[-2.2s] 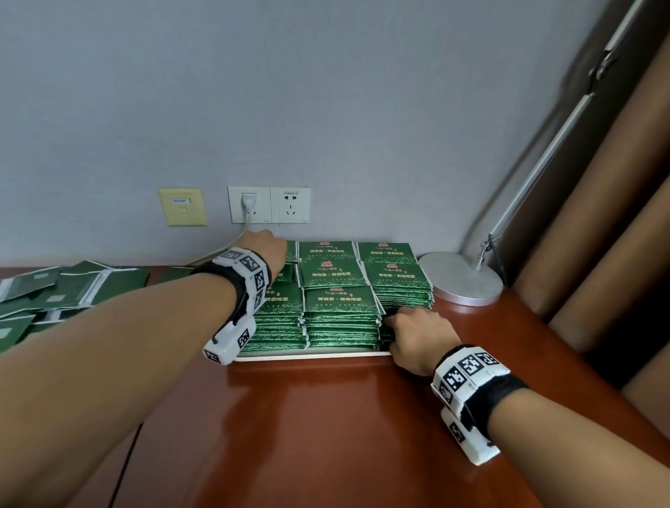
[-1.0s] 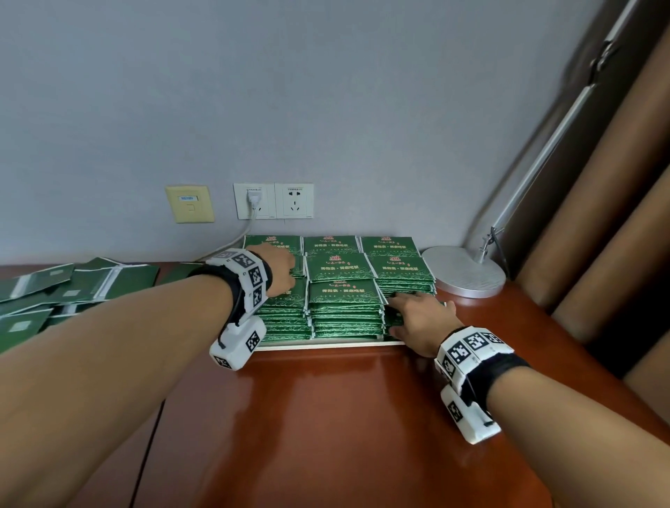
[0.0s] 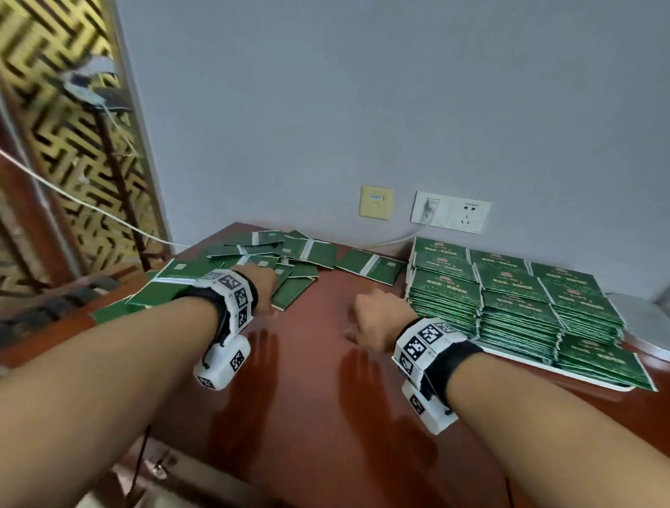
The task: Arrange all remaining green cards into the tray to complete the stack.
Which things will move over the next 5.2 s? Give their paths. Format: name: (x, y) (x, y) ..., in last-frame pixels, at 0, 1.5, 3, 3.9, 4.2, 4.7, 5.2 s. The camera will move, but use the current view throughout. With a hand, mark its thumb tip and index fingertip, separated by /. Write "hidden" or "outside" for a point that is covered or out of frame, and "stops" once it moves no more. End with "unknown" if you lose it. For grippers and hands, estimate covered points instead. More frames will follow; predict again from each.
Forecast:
green card: (288, 288) (256, 348) (470, 405) (468, 400) (470, 400) (466, 413) (483, 424)
green card: hidden (317, 355) (563, 461) (569, 459) (561, 457) (562, 448) (535, 444)
left hand: (276, 315)/(262, 298) (254, 362)/(261, 342) (467, 389)/(479, 386) (465, 391)/(458, 354) (466, 389)/(460, 351) (449, 390)/(468, 387) (455, 440)/(471, 402)
right hand: (344, 332)/(355, 320) (298, 348)/(314, 330) (561, 438)/(558, 418) (554, 436)/(559, 404) (555, 434)/(544, 383) (572, 433)/(565, 420) (565, 476)/(555, 445)

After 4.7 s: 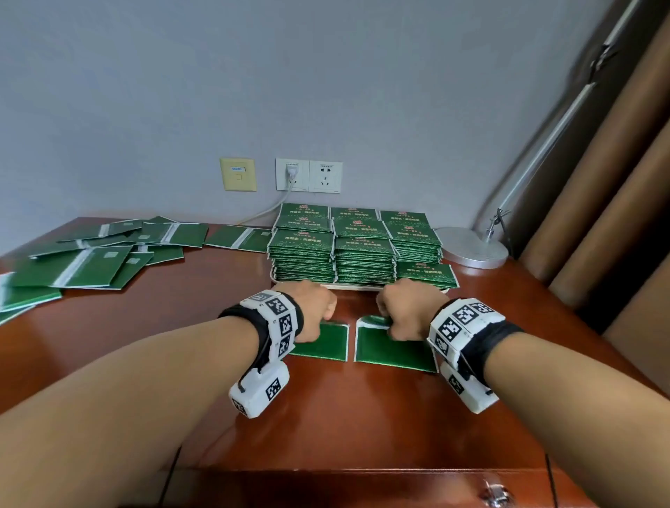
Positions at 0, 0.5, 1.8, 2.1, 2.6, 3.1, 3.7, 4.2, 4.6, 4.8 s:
green card: (319, 339) (331, 341) (352, 302) (403, 225) (429, 219) (426, 233) (415, 231) stops
green card: (394, 345) (370, 347) (381, 307) (425, 247) (420, 256) stops
left hand: (306, 325)/(322, 318) (311, 364)/(326, 330) (341, 296)/(348, 295) (394, 220)/(395, 224) (418, 212)/(419, 218) (431, 239)/(420, 232) (423, 237)/(413, 231) (400, 227)/(400, 216) (266, 254)/(256, 241) (166, 305)/(156, 278)
right hand: (399, 330)/(395, 322) (392, 362)/(382, 341) (384, 314)/(386, 307) (439, 259)/(429, 253) (429, 270)/(417, 263) (429, 286)/(412, 266) (423, 280)/(420, 270) (414, 269)/(410, 259) (299, 272)/(303, 267) (226, 287)/(232, 277)

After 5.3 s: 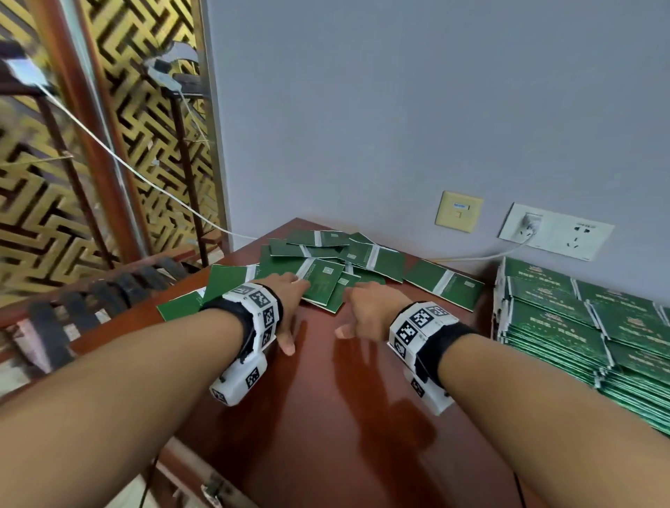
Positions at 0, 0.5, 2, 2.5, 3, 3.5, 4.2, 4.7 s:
green card: (301, 274) (300, 295) (500, 479) (505, 466) (504, 463) (531, 448) (563, 463) (567, 459)
green card: (340, 292) (344, 295) outside outside outside outside outside outside
left hand: (288, 356)/(302, 286) (287, 354)/(311, 289) (528, 455)/(546, 461) (546, 486)/(564, 423) (549, 489)/(534, 416) (540, 448)/(563, 434) (562, 478)/(573, 453) (556, 464)/(573, 455)
right hand: (334, 333)/(350, 304) (319, 343)/(338, 301) outside outside outside outside outside outside

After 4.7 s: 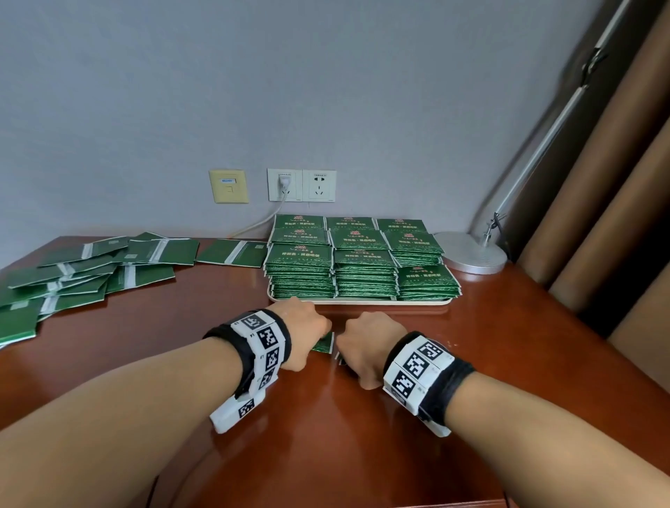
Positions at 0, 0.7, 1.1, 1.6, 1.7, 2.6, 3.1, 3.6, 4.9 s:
green card: (321, 342) (366, 282) (385, 240) (384, 257) (382, 258) (374, 255) (365, 255) stops
green card: (343, 357) (393, 290) (417, 263) (413, 277) (413, 278) (415, 278) (428, 274) stops
green card: hidden hidden hidden hidden hidden hidden outside outside (35, 350)
left hand: (297, 347)/(312, 336) (351, 275)/(361, 271) (376, 230)/(390, 224) (373, 249)/(386, 248) (381, 258)/(387, 251) (372, 271)/(373, 250) (257, 304)/(252, 290) (48, 333)/(52, 318) outside
right hand: (367, 372)/(366, 358) (403, 301)/(396, 291) (445, 263)/(435, 256) (428, 275)/(418, 270) (417, 281)/(418, 275) (416, 280)/(412, 278) (308, 309)/(315, 306) (131, 314)/(150, 304) outside/(22, 323)

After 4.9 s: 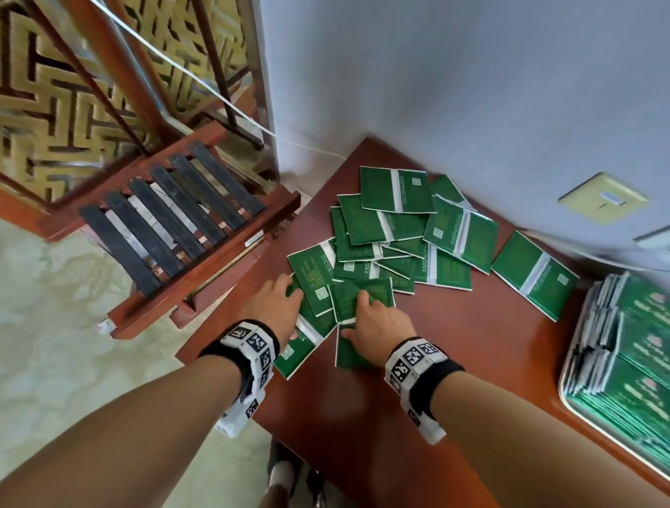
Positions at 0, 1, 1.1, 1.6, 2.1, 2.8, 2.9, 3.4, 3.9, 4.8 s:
green card: (300, 337) (309, 358) (310, 357) (311, 342) (326, 352) (333, 352) (332, 352) (469, 319) outside outside
green card: (362, 319) (386, 356) (385, 356) (384, 345) (368, 345) (383, 346) (383, 345) (513, 330) outside outside
left hand: (296, 331)/(296, 292) (293, 318)/(301, 291) (294, 317)/(302, 297) (291, 309)/(305, 311) (312, 370)/(331, 329) (318, 362)/(339, 331) (306, 354)/(331, 333) (459, 316)/(461, 304) outside outside
right hand: (341, 327)/(362, 296) (386, 347)/(387, 299) (386, 345)/(384, 290) (384, 324)/(389, 317) (382, 390)/(388, 356) (374, 354)/(372, 350) (378, 350)/(374, 348) (552, 368)/(544, 347) outside outside

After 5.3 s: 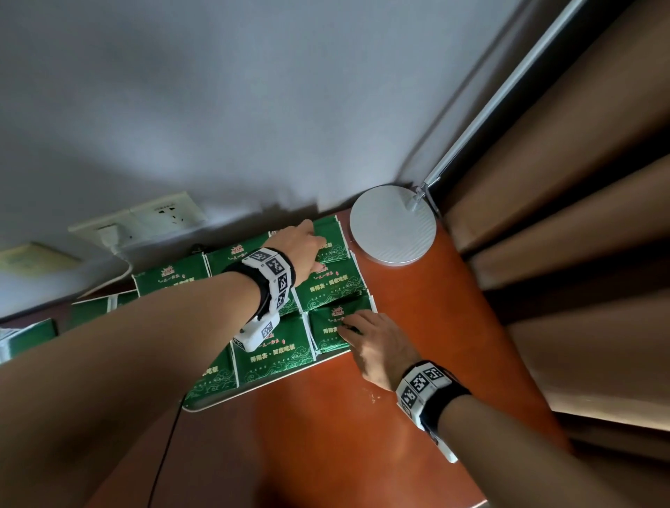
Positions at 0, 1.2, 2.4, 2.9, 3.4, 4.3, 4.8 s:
green card: (340, 320) (364, 312) stops
green card: (8, 372) (8, 372) (23, 373) (46, 433) (50, 444) (56, 442) (43, 458)
green card: (105, 309) (105, 309) (113, 322) (123, 378) (127, 399) (132, 399) (114, 434)
left hand: (321, 265)/(321, 240) (150, 325)/(144, 288) (41, 405)/(42, 358) (40, 436)/(65, 408) (17, 435)/(45, 412) (17, 419)/(31, 387) outside/(18, 430)
right hand: (356, 364)/(342, 335) (198, 343)/(192, 337) (93, 376)/(84, 351) (104, 384)/(97, 362) (98, 389)/(99, 381) (96, 375)/(84, 362) (80, 404)/(82, 405)

